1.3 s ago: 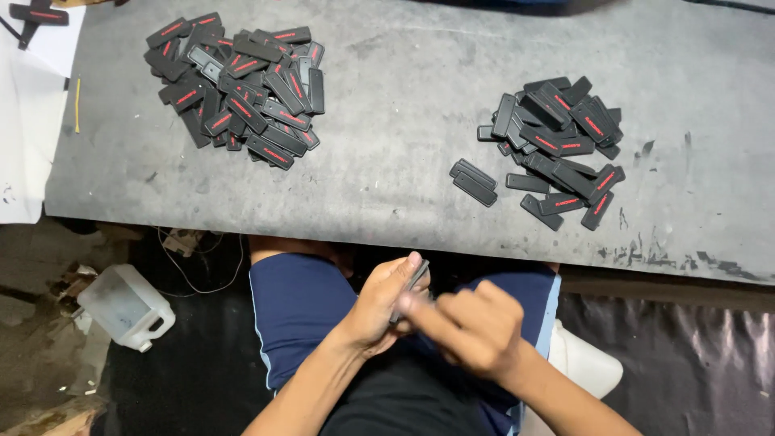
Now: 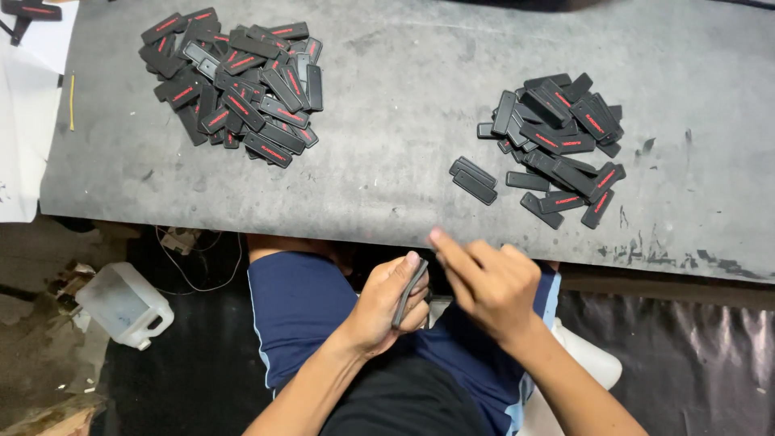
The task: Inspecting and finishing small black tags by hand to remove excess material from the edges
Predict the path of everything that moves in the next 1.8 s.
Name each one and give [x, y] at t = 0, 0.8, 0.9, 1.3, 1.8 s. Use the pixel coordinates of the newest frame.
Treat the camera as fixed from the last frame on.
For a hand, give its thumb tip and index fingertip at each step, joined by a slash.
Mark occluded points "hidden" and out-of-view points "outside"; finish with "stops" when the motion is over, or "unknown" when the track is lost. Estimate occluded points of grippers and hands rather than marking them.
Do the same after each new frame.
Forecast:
small black tag: [408, 292] [407, 276] [406, 267] [411, 278] [411, 278]
left hand: [413, 250]/[409, 289] [426, 283]/[434, 280] [422, 278]/[431, 273] [426, 282]/[434, 278] [428, 281]/[435, 280]
right hand: [444, 262]/[431, 241] [436, 293]/[424, 268] stops

